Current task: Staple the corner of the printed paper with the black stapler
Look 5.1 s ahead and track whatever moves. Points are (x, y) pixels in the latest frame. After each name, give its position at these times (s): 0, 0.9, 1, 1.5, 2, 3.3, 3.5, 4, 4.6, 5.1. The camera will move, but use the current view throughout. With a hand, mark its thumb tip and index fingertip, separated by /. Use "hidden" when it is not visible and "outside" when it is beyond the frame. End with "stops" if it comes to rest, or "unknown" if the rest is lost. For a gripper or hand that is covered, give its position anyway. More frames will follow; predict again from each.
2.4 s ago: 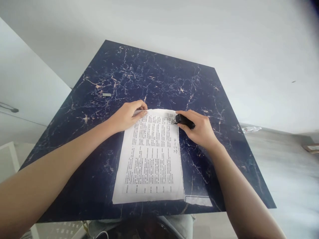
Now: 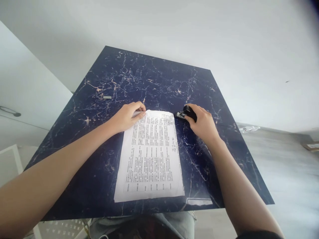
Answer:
black stapler: (187, 114) (170, 122) (170, 123) (174, 130) (170, 127) (173, 123) (173, 123) (178, 117) (157, 137) (169, 167)
printed paper sheets: (151, 155) (163, 144) (161, 144) (161, 148) stops
strip of staples: hidden hidden hidden hidden hidden hidden hidden hidden (140, 114) (168, 101)
left hand: (145, 114)/(145, 113) (148, 128)/(156, 112) (147, 129)/(155, 113) (149, 130)/(154, 112) (127, 89)/(146, 96) (141, 93)/(157, 103) (143, 96)/(155, 102) (141, 98)/(146, 94) (145, 109)/(148, 98) (148, 114)/(154, 97)
right hand: (187, 116)/(185, 106) (167, 127)/(167, 120) (166, 127)/(166, 121) (187, 112)/(177, 114) (176, 120)/(169, 118) (180, 125)/(170, 120) (178, 126)/(169, 123) (185, 119)/(181, 113) (159, 133)/(164, 121) (150, 119)/(145, 115)

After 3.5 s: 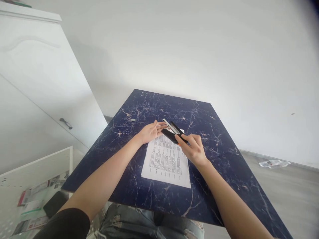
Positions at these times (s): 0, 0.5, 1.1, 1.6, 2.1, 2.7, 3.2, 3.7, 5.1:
black stapler: (174, 133) (177, 131) (166, 142) stops
strip of staples: (133, 119) (133, 119) (133, 119) (133, 119) (132, 120) (132, 121) (152, 126) (151, 128) hidden
strip of staples: hidden hidden (157, 128) (172, 123) (185, 119) (209, 131) stops
left hand: (158, 120)/(166, 124) (156, 121)/(160, 119) (160, 127)/(162, 121) (161, 129)/(165, 121) (147, 112)/(148, 107) (133, 122)/(134, 121) (154, 128)/(153, 126) (152, 130)/(151, 130) (145, 143)/(153, 139)
right hand: (182, 142)/(175, 138) (185, 136)/(183, 132) (168, 146)/(171, 137) (162, 133)/(159, 130) (190, 125)/(184, 122) (213, 134)/(210, 131) (197, 132)/(193, 131) (194, 134)/(190, 133) (190, 134)/(187, 133)

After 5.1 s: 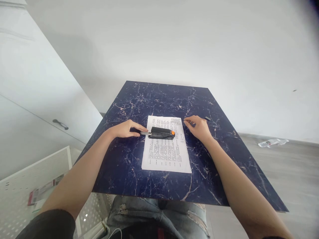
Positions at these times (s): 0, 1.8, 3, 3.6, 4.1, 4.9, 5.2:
black stapler: (161, 133) (216, 144) (219, 149) (219, 149) (219, 149) (206, 144) (145, 143)
printed paper sheets: (166, 145) (222, 157) (225, 161) (225, 161) (225, 161) (214, 158) (152, 156)
left hand: (140, 136)/(148, 131) (148, 120)/(150, 122) (141, 118)/(141, 126) (139, 117)/(144, 112) (143, 113)/(141, 113) (112, 114)/(106, 114) unknown
right hand: (186, 122)/(184, 121) (219, 151)/(216, 140) (152, 145)/(168, 144) (152, 145)/(168, 144) (152, 145)/(161, 150) (203, 149)/(200, 141) (147, 148)/(146, 142)

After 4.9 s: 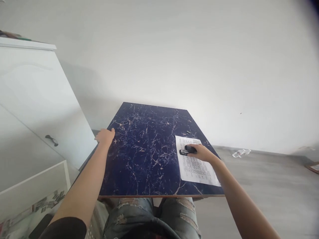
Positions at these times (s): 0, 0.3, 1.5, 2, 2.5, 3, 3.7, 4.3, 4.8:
black stapler: (189, 150) (143, 152) (130, 150) (130, 150) (130, 150) (130, 150) (129, 150) (145, 159) (180, 138)
printed paper sheets: (195, 160) (149, 162) (132, 160) (132, 160) (132, 160) (132, 160) (132, 160) (150, 169) (153, 165)
strip of staples: (188, 131) (188, 131) (176, 130) (131, 125) (132, 129) stops
right hand: (187, 154)/(185, 149) (145, 155)/(144, 151) (177, 130)/(176, 127) (132, 128)/(130, 124) (154, 133)/(155, 136) (153, 137)/(156, 140) (129, 155)/(131, 149) (151, 154)/(148, 153) (180, 139)/(179, 137)

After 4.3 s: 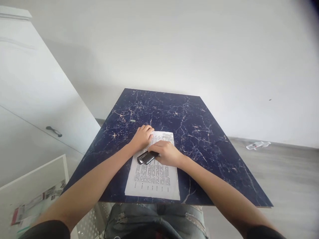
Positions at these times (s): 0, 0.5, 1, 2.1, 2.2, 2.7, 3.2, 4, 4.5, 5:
black stapler: (149, 157) (191, 132) (184, 136) (176, 135) (176, 135) (176, 135) (176, 136) (178, 134) (191, 127) (192, 128)
printed paper sheets: (155, 166) (157, 162) (156, 162) (154, 162) (154, 163) (154, 162) (154, 162) (154, 161) (155, 161) (158, 158)
left hand: (151, 134)/(155, 132) (152, 131)/(154, 130) (153, 132)/(155, 130) (154, 132)/(156, 131) (154, 132)/(156, 131) (154, 132)/(156, 131) (154, 132)/(156, 130) (153, 132)/(156, 130) (153, 132)/(156, 130) (160, 146)/(163, 134)
right hand: (154, 153)/(151, 151) (191, 134)/(189, 132) (179, 137)/(178, 134) (173, 136)/(168, 131) (173, 136)/(168, 131) (173, 135)/(168, 130) (173, 136)/(167, 132) (174, 134)/(170, 130) (189, 127)/(188, 122) (193, 130)/(195, 129)

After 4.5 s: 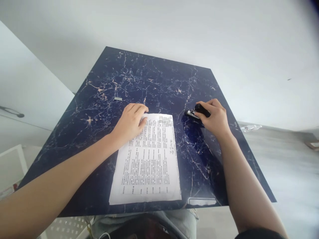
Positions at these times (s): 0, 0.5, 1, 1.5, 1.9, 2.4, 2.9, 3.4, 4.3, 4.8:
black stapler: (198, 112) (199, 113) (162, 130) (160, 132) (162, 132) (162, 132) (161, 128) (162, 122) stops
printed paper sheets: (148, 157) (152, 153) (156, 149) (156, 150) (156, 150) (156, 150) (157, 146) (156, 140) stops
left hand: (145, 118)/(151, 115) (155, 138)/(159, 121) (156, 144)/(159, 113) (155, 144)/(158, 116) (155, 144)/(159, 116) (157, 141)/(156, 116) (155, 138)/(157, 118) (152, 134)/(154, 116) (122, 93)/(139, 101) (123, 94)/(140, 98)
right hand: (196, 112)/(196, 105) (200, 116)/(203, 114) (165, 135)/(166, 132) (165, 133)/(165, 127) (188, 114)/(185, 114) (184, 113)/(178, 118) (173, 121)/(167, 123) (174, 119)/(168, 119) (173, 119)/(169, 119) (165, 128)/(165, 120)

